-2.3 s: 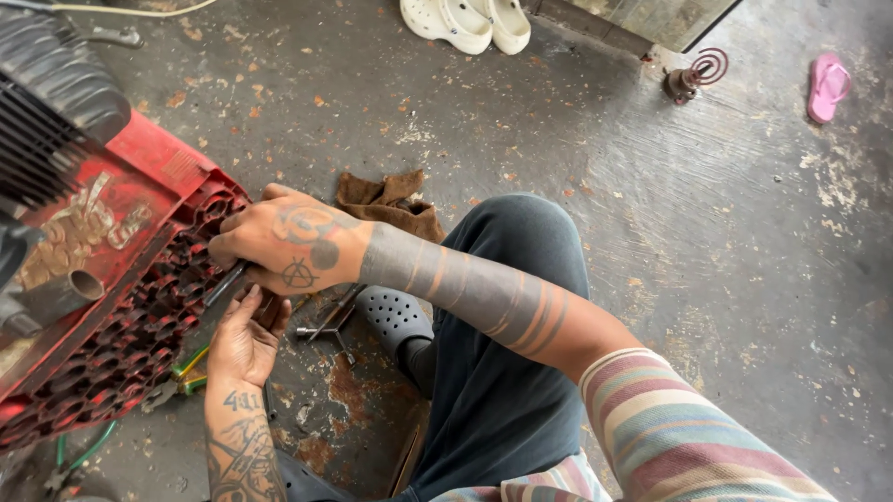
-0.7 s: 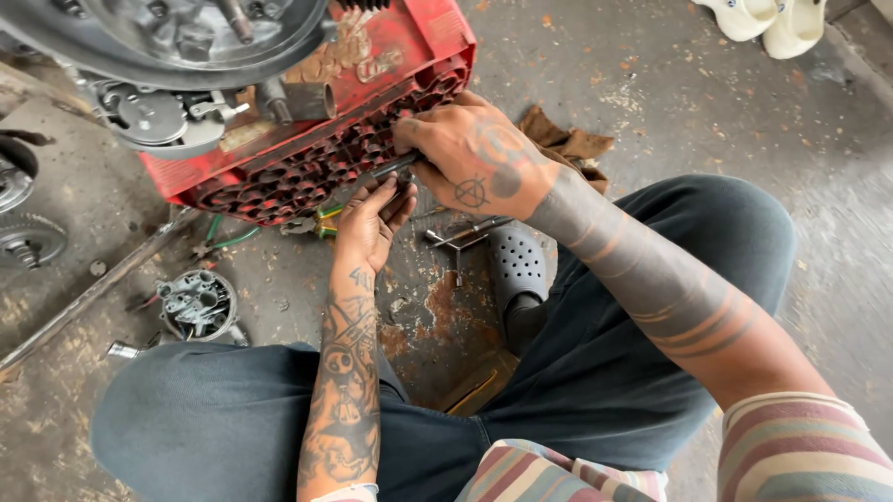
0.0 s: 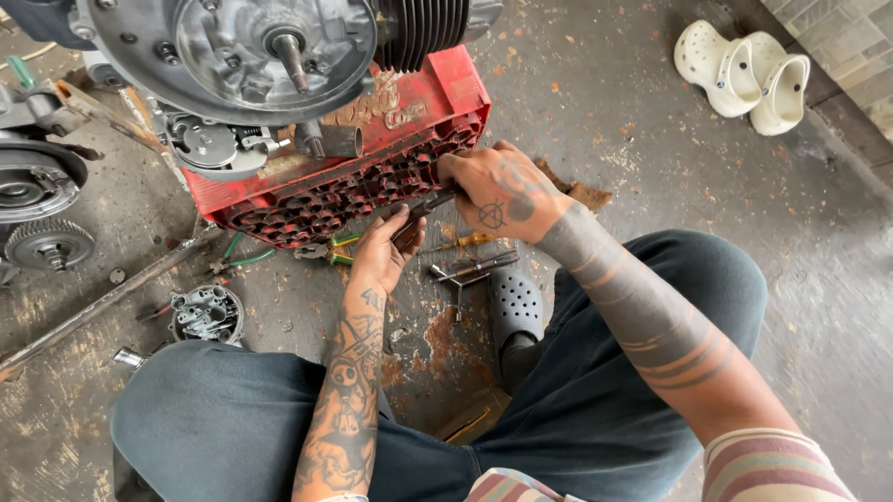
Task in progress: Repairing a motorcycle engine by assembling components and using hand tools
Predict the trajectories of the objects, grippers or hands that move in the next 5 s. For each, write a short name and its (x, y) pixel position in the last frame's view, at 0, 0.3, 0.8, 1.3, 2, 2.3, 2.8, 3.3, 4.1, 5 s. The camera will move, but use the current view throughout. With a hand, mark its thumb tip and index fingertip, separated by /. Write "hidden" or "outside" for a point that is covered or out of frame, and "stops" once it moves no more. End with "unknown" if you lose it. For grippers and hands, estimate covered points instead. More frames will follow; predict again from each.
T-handle socket wrench: (431, 204) (437, 219) (438, 206) (453, 115) (428, 141) (412, 176) (464, 199) (449, 110) (431, 183) (284, 235)
left hand: (404, 211)/(402, 210) (408, 212)/(404, 207) (394, 195)/(398, 196) (386, 156)/(400, 135) (324, 189)/(368, 182) (344, 197)/(388, 199) (357, 206)/(382, 213) (364, 205)/(388, 210) (180, 252)/(196, 235) (271, 243)/(263, 221)
right hand: (461, 200)/(451, 185) (463, 224)/(454, 210) (465, 201)/(445, 188) (472, 128)/(451, 103) (452, 119)/(432, 111) (419, 141)/(407, 130) (459, 184)/(462, 161) (457, 133)/(453, 120) (441, 164)/(437, 158) (316, 254)/(314, 236)

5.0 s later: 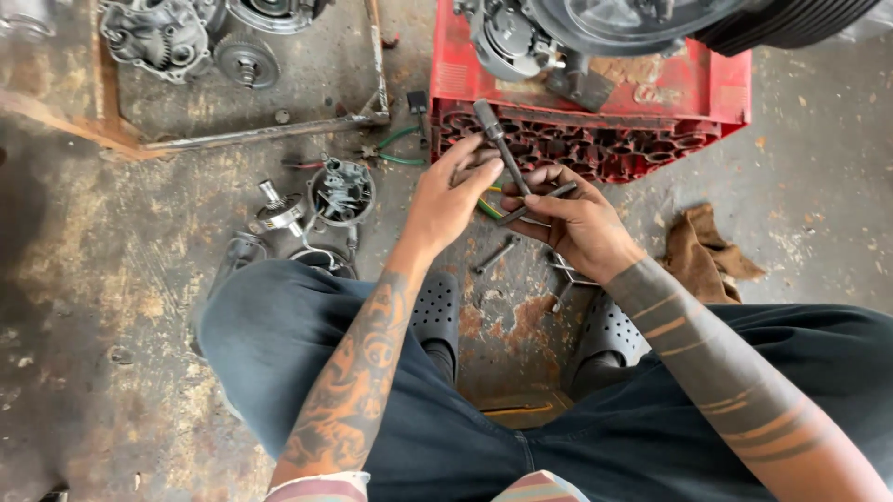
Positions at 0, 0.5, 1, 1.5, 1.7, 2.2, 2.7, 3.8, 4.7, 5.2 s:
T-handle socket wrench: (511, 165) (475, 133) (474, 121) (457, 124) (459, 124) (458, 120) (458, 130) (455, 117) (446, 142) (452, 158)
left hand: (504, 167)/(491, 142) (481, 151)/(463, 116) (484, 157)/(467, 110) (452, 147)/(455, 116) (452, 150)/(455, 115) (455, 147)/(457, 113) (442, 154)/(448, 153) (460, 130)/(460, 130) (440, 120)/(441, 133) (450, 118)/(440, 148)
right hand: (531, 198)/(534, 180) (486, 179)/(485, 156) (478, 169)/(473, 154) (460, 174)/(448, 194) (455, 179)/(449, 193) (460, 172)/(451, 177) (460, 153)/(455, 182) (450, 169)/(451, 164) (450, 160)/(433, 189) (444, 204)/(456, 239)

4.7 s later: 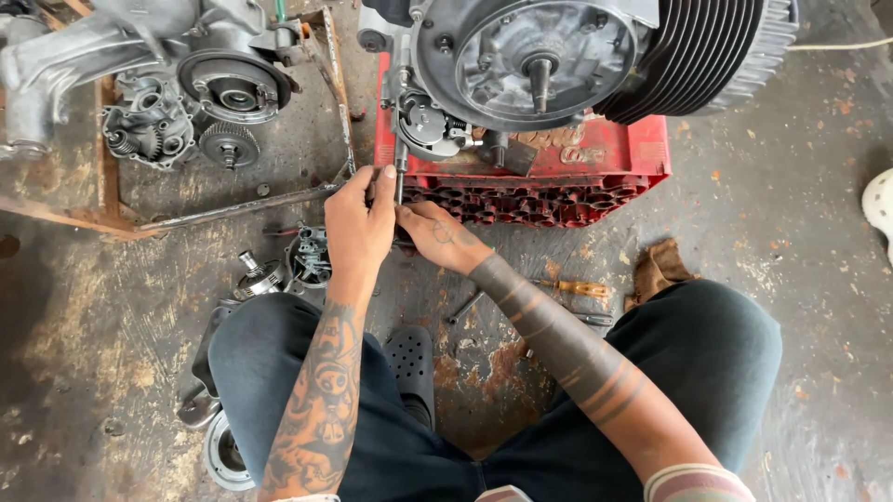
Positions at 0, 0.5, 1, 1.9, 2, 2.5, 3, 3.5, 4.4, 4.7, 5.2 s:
T-handle socket wrench: (399, 187) (401, 200) (406, 182) (409, 180) (404, 185) (403, 207) (420, 208) (430, 205) (427, 211) stops
left hand: (384, 170)/(391, 180) (394, 167)/(394, 192) (419, 192)/(393, 223) (426, 189)/(417, 231) (422, 188)/(413, 224) (414, 192)/(401, 193) (435, 194)/(430, 198) (442, 193)/(426, 186) (432, 199)/(418, 200) (434, 200)/(422, 199) (438, 205)/(424, 202)
right hand: (407, 203)/(395, 229) (396, 241)/(413, 272) (408, 237)/(417, 265) (414, 236)/(439, 247) (415, 231)/(436, 248) (411, 254)/(419, 232) (419, 239)/(424, 254) (434, 223)/(436, 233) (427, 233)/(426, 244) (421, 237)/(425, 245) (420, 240)/(430, 245)

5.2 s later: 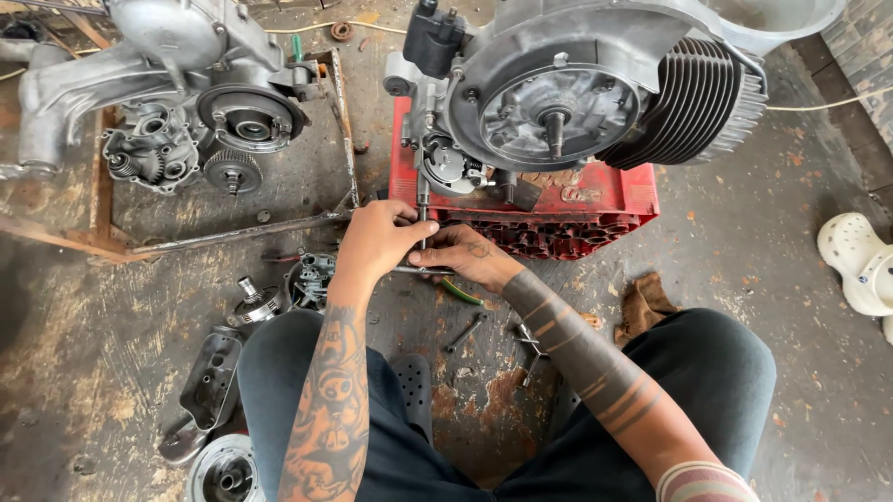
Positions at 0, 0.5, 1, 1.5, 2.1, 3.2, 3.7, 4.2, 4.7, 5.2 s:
right hand: (410, 259)/(419, 264) (419, 256)/(410, 259) (422, 259)/(428, 269) (420, 254)/(417, 260) (421, 257)/(425, 265) (424, 251)/(421, 260) (421, 255)/(426, 262) (419, 257)/(423, 265) (419, 258)/(427, 266) (429, 253)/(435, 261)

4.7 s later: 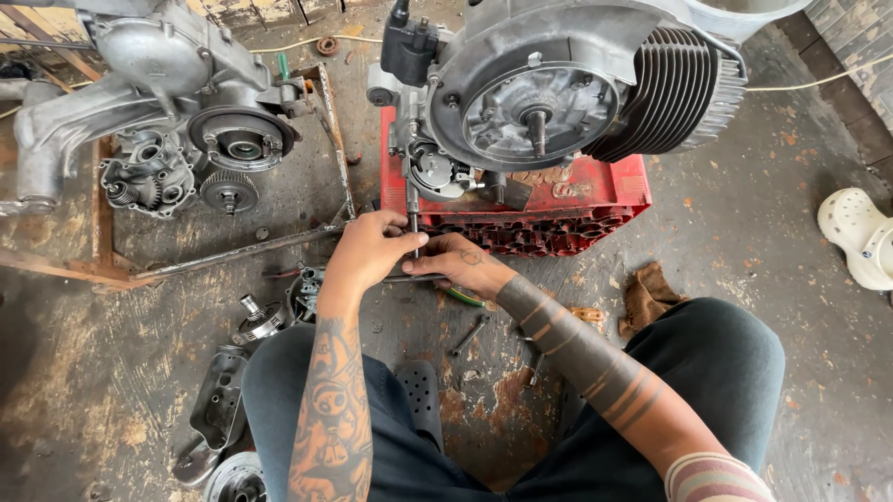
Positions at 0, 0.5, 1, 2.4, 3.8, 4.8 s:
left hand: (424, 241)/(406, 229) (418, 235)/(407, 223) (416, 234)/(402, 222) (420, 224)/(405, 210) (416, 225)/(406, 223) (420, 227)/(398, 210)
right hand: (406, 266)/(416, 273) (417, 261)/(423, 268) (413, 257)/(413, 272) (409, 256)/(422, 272) (412, 250)/(410, 253) (416, 261)/(413, 269)

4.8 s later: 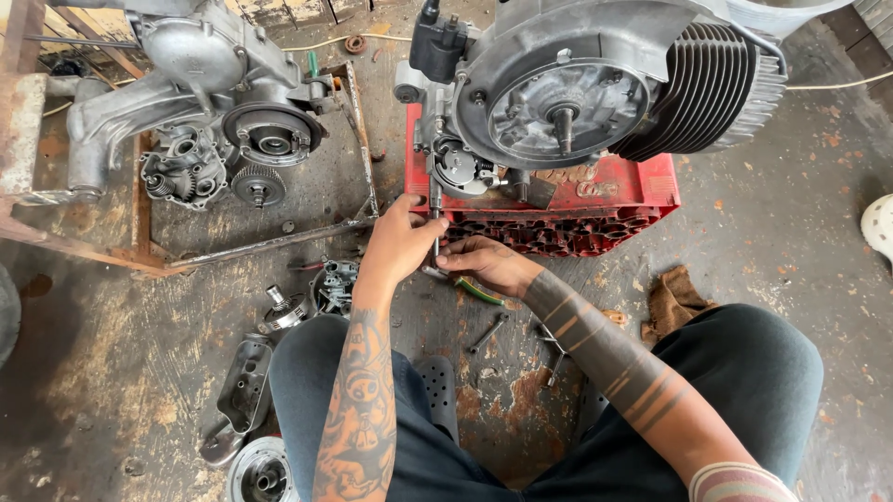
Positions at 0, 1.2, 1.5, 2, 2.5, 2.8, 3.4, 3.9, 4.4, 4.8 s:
T-handle socket wrench: (435, 234) (426, 266) (435, 263) (475, 231) (472, 187) (468, 182) stops
left hand: (444, 225)/(422, 207) (442, 233)/(426, 218) (439, 229)/(429, 215) (421, 196)/(416, 188) (417, 191)/(414, 189) (417, 195)/(415, 194) (417, 196)/(419, 195) (418, 209)/(418, 197) (418, 203)/(413, 186) (419, 200)/(414, 189)
right hand: (439, 259)/(435, 266) (408, 296)/(402, 306) (414, 287)/(419, 288) (467, 273)/(458, 269) (466, 206)/(469, 192) (463, 198)/(474, 185) (459, 199)/(472, 184) stops

